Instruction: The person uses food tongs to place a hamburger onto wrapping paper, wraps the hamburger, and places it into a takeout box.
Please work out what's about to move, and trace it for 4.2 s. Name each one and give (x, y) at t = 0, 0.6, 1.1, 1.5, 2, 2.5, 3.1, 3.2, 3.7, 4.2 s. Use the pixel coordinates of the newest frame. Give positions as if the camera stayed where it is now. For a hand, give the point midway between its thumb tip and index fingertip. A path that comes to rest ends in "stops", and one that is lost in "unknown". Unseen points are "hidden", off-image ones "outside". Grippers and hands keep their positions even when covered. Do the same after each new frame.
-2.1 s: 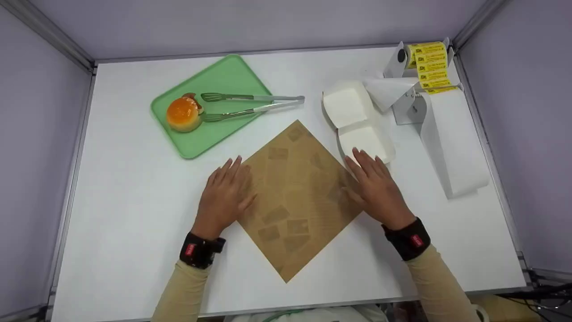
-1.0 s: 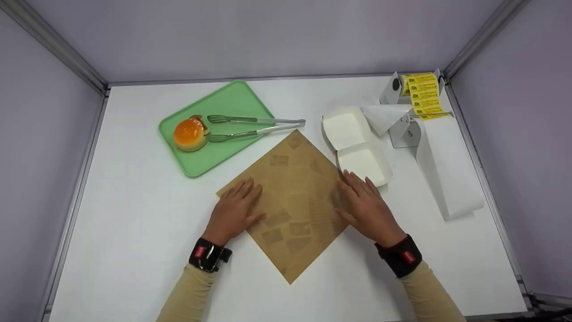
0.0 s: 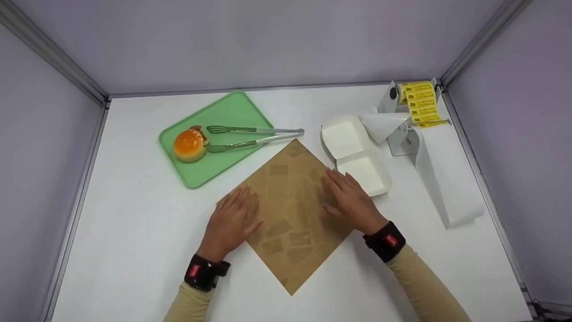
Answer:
left hand: (261, 206) (262, 210) (261, 211) (262, 213) (261, 217) (260, 218) (258, 218) stops
right hand: (324, 189) (308, 179) (296, 171) (291, 164) (285, 156) (284, 146) (283, 140) (282, 139) (276, 135) (270, 137)

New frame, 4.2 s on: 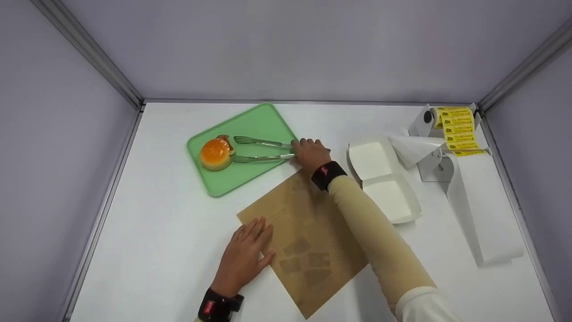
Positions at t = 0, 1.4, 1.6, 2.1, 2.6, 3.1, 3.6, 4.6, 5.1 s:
metal food tongs: (280, 150) (283, 162) (280, 163) (273, 165) (270, 164) (266, 167) (266, 168) (287, 168) (304, 176)
hamburger: (215, 153) (215, 153) (215, 153) (215, 153) (215, 153) (215, 153) (215, 152) (238, 148) (249, 153)
right hand: (295, 151) (302, 159) (299, 159) (290, 160) (287, 158) (284, 164) (284, 169) (309, 170) (330, 177)

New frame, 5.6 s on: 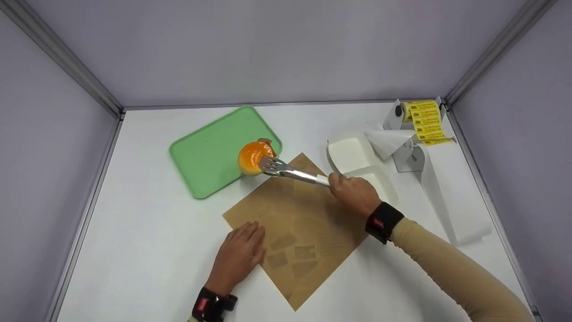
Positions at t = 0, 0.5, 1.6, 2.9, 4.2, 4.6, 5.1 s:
metal food tongs: (313, 179) (335, 185) (398, 205) (411, 227) (363, 241) (364, 241) (370, 236)
hamburger: (256, 157) (277, 161) (346, 163) (358, 179) (307, 212) stops
right hand: (338, 180) (358, 190) (419, 216) (429, 237) (387, 245) (387, 243) (394, 237)

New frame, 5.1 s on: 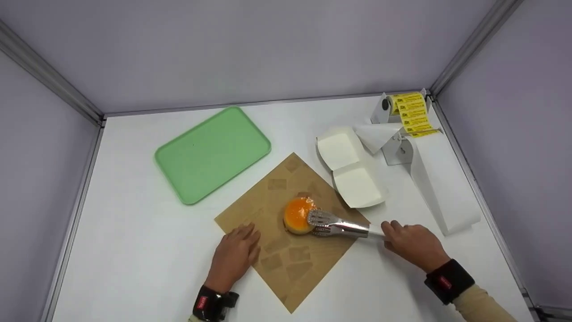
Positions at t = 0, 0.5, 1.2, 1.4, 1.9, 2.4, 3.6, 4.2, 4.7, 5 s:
metal food tongs: (364, 231) (373, 225) (375, 214) (366, 213) (347, 202) (328, 193) (280, 164) (269, 155) (258, 153) (256, 152)
right hand: (386, 231) (401, 224) (397, 219) (386, 216) (365, 207) (344, 196) (297, 167) (286, 158) (273, 155) (271, 153)

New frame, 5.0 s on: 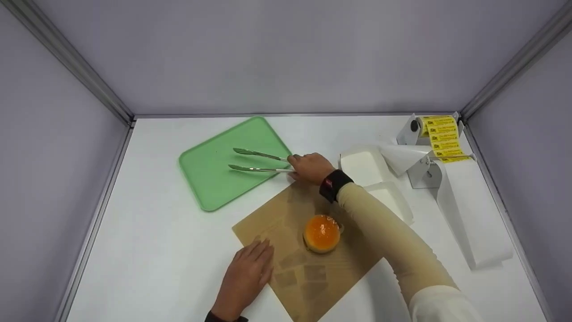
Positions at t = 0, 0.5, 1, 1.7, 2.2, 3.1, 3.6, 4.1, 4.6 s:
left hand: (274, 254) (273, 253) (276, 252) (282, 239) (289, 213) (305, 185) (306, 191) (309, 187) (308, 186)
right hand: (292, 166) (287, 162) (291, 161) (335, 208) (355, 229) (359, 237) (352, 247) stops

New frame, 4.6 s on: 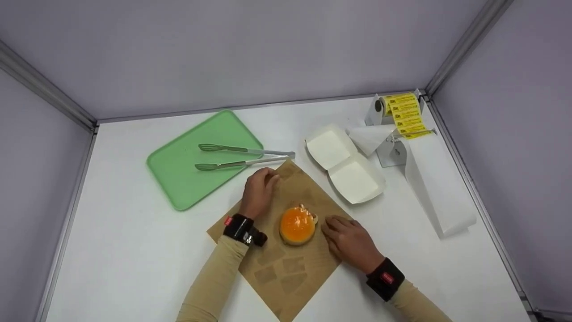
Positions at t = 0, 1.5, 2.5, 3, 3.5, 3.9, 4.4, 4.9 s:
left hand: (279, 174) (282, 196) (282, 222) (291, 226) (300, 222) stops
right hand: (324, 229) (322, 224) (323, 224) (323, 224) (325, 224) (321, 251) (315, 262) (313, 255)

